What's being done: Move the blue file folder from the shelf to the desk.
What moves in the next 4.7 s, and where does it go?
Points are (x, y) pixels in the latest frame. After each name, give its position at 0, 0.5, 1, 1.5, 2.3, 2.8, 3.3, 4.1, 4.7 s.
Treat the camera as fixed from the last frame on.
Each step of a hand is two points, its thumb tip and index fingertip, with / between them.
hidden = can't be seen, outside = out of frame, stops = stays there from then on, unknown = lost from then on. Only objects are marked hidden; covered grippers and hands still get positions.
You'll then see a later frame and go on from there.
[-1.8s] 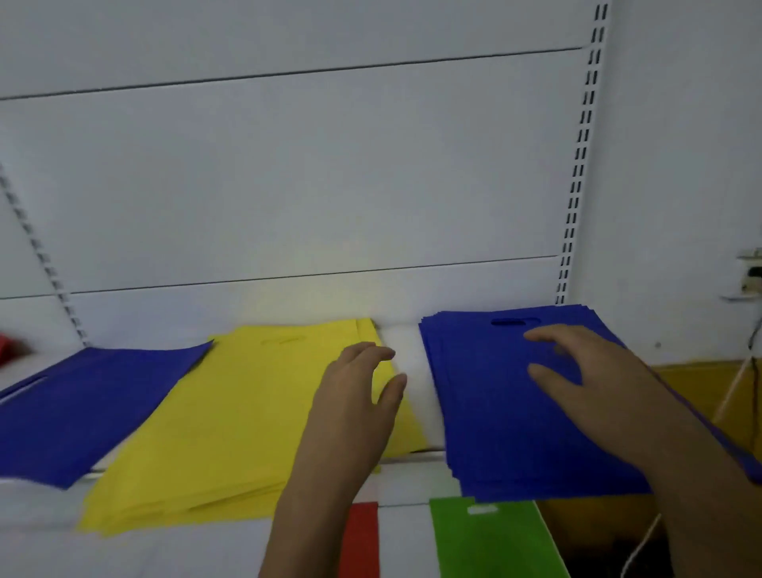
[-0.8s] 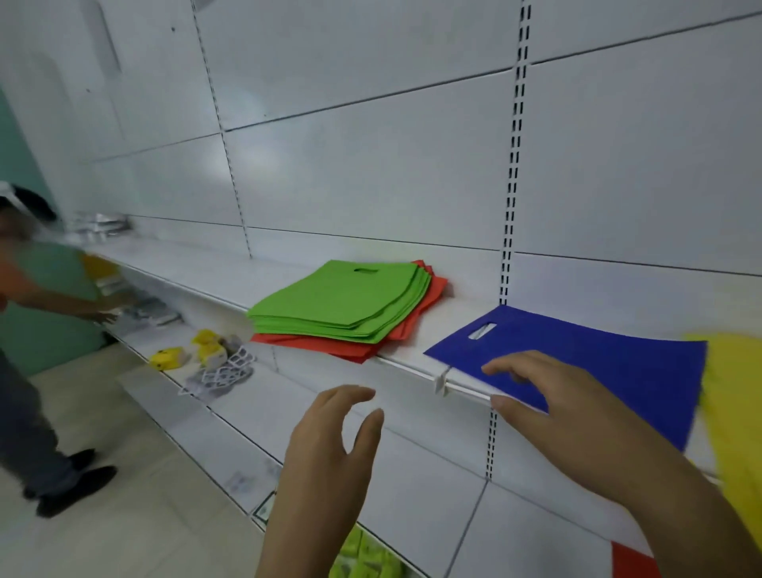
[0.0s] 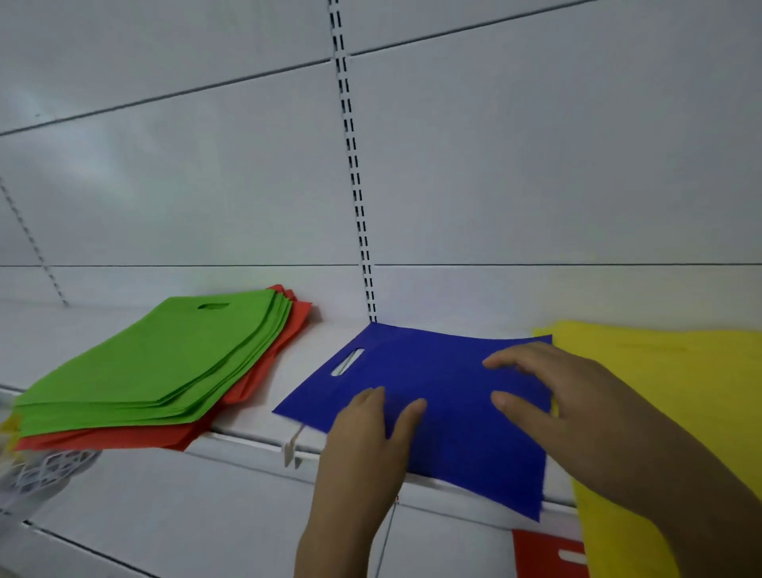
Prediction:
blue fabric bag with cut-out handle: (435, 399) (409, 414) (365, 463) (351, 451) (379, 509) outside hidden outside outside
left hand: (422, 395)/(398, 385) (414, 442)/(385, 385) (299, 445)/(308, 418) (258, 455)/(259, 415) (310, 435)/(313, 385) (613, 567)/(614, 483) unknown
right hand: (489, 384)/(476, 351) (463, 385)/(457, 359) (410, 410)/(447, 370) (403, 418)/(423, 374) (479, 486)/(467, 394) outside unknown

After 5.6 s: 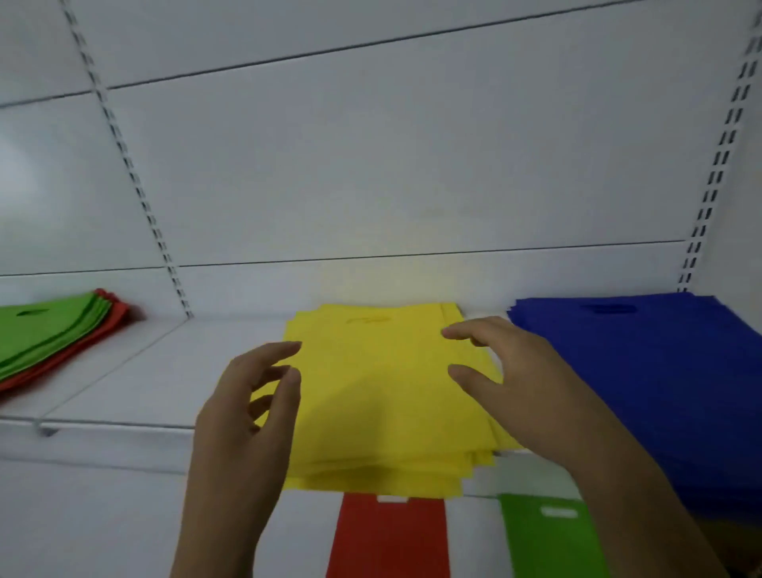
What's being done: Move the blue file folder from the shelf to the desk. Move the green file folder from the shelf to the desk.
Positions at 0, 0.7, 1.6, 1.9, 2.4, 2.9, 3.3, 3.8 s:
thin bunch of green fabric bags: (21, 330) (21, 330) (21, 330) (13, 368) (26, 364) (39, 359) (33, 361) (37, 365)
left hand: (298, 373)/(311, 348) outside outside outside outside outside outside outside
right hand: (446, 358)/(433, 322) outside outside (14, 347)/(15, 345) (10, 352)/(11, 338) (7, 356)/(2, 340) (4, 361)/outside (4, 368)/outside

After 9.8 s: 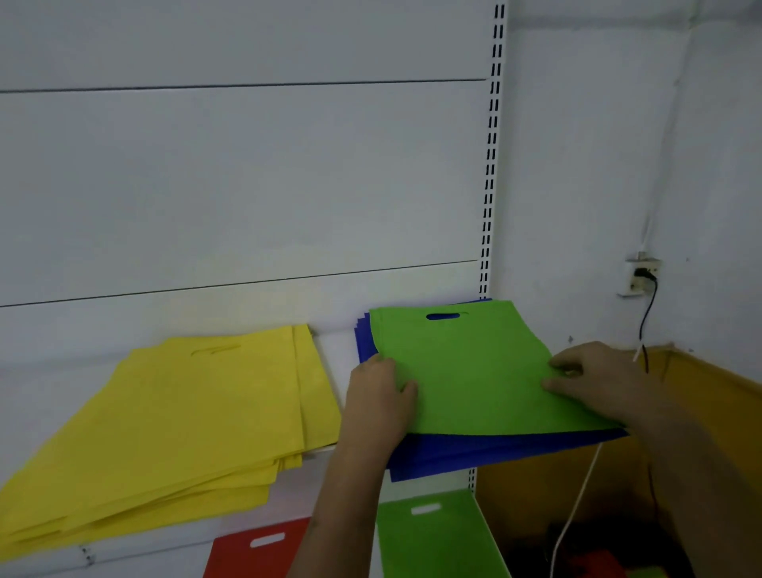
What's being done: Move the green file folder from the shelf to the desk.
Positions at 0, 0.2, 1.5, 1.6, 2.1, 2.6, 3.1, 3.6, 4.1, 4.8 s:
thin bunch of green fabric bags: (470, 367) (471, 371) (414, 376) (422, 384) (477, 543) outside outside outside (444, 568) (414, 566)
left hand: (409, 376)/(398, 377) (407, 365)/(393, 345) (327, 394)/(335, 331) (326, 403)/(336, 345) (357, 482)/(379, 427) outside outside outside outside outside
right hand: (538, 381)/(548, 359) (542, 384)/(549, 354) (487, 378)/(477, 335) (500, 391)/(488, 342) outside/(589, 530) outside outside outside/(487, 561) outside/(487, 560) outside

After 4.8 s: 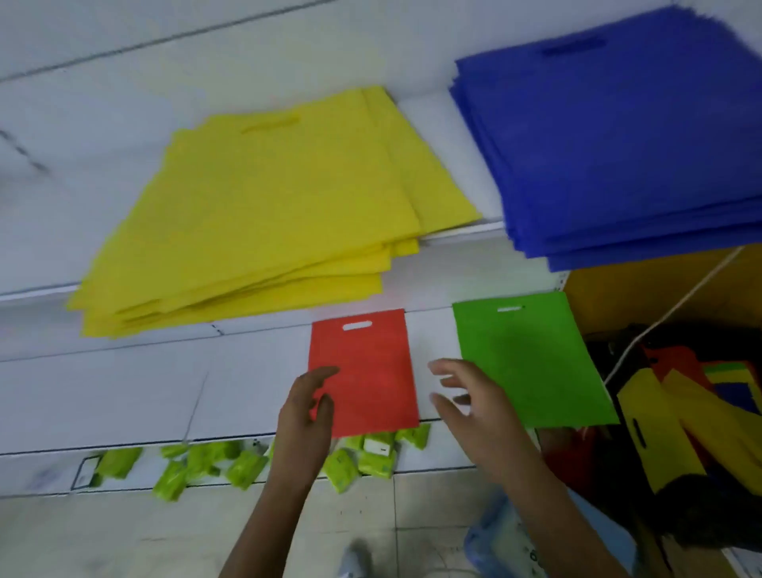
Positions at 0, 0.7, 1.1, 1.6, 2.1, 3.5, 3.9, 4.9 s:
left hand: (328, 396)/(343, 369) outside outside outside outside outside outside outside
right hand: (432, 394)/(426, 366) outside outside outside outside outside outside outside

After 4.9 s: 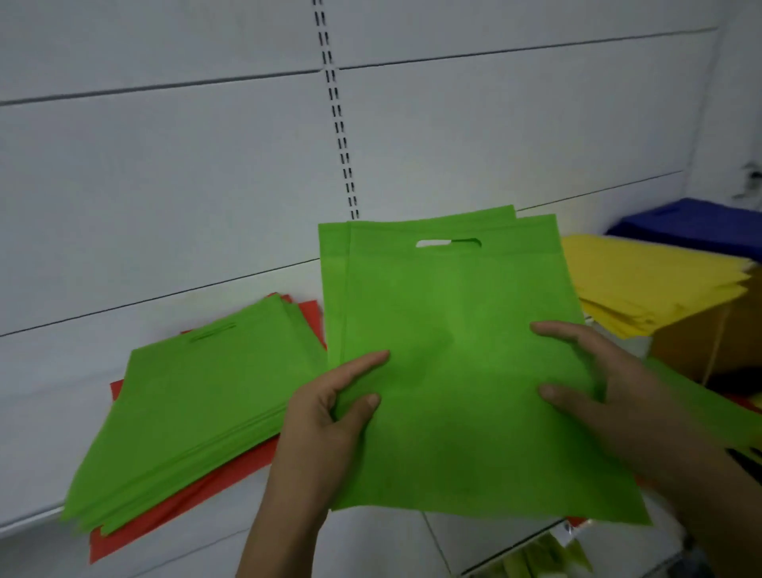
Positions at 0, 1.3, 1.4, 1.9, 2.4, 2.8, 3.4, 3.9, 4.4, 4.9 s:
thin bunch of green fabric bags: (458, 369) (741, 466) (725, 456) (724, 403) (726, 389) (712, 388) (702, 386) (716, 366) (716, 366) hidden
left hand: (379, 398)/(389, 347) (682, 519)/(720, 480) (677, 506)/(711, 494) (698, 451)/(694, 439) (700, 439)/(678, 421) (702, 439)/(677, 421) (693, 451)/(669, 433) (669, 414)/(654, 392) (664, 441)/(649, 408) (514, 498)/(496, 443)
right hand: (532, 385)/(528, 324) outside outside outside (755, 397)/(741, 395) (744, 402)/(720, 388) (729, 405)/(699, 385) (693, 395)/(675, 385) (691, 428)/(691, 424) (559, 414)/(516, 394)

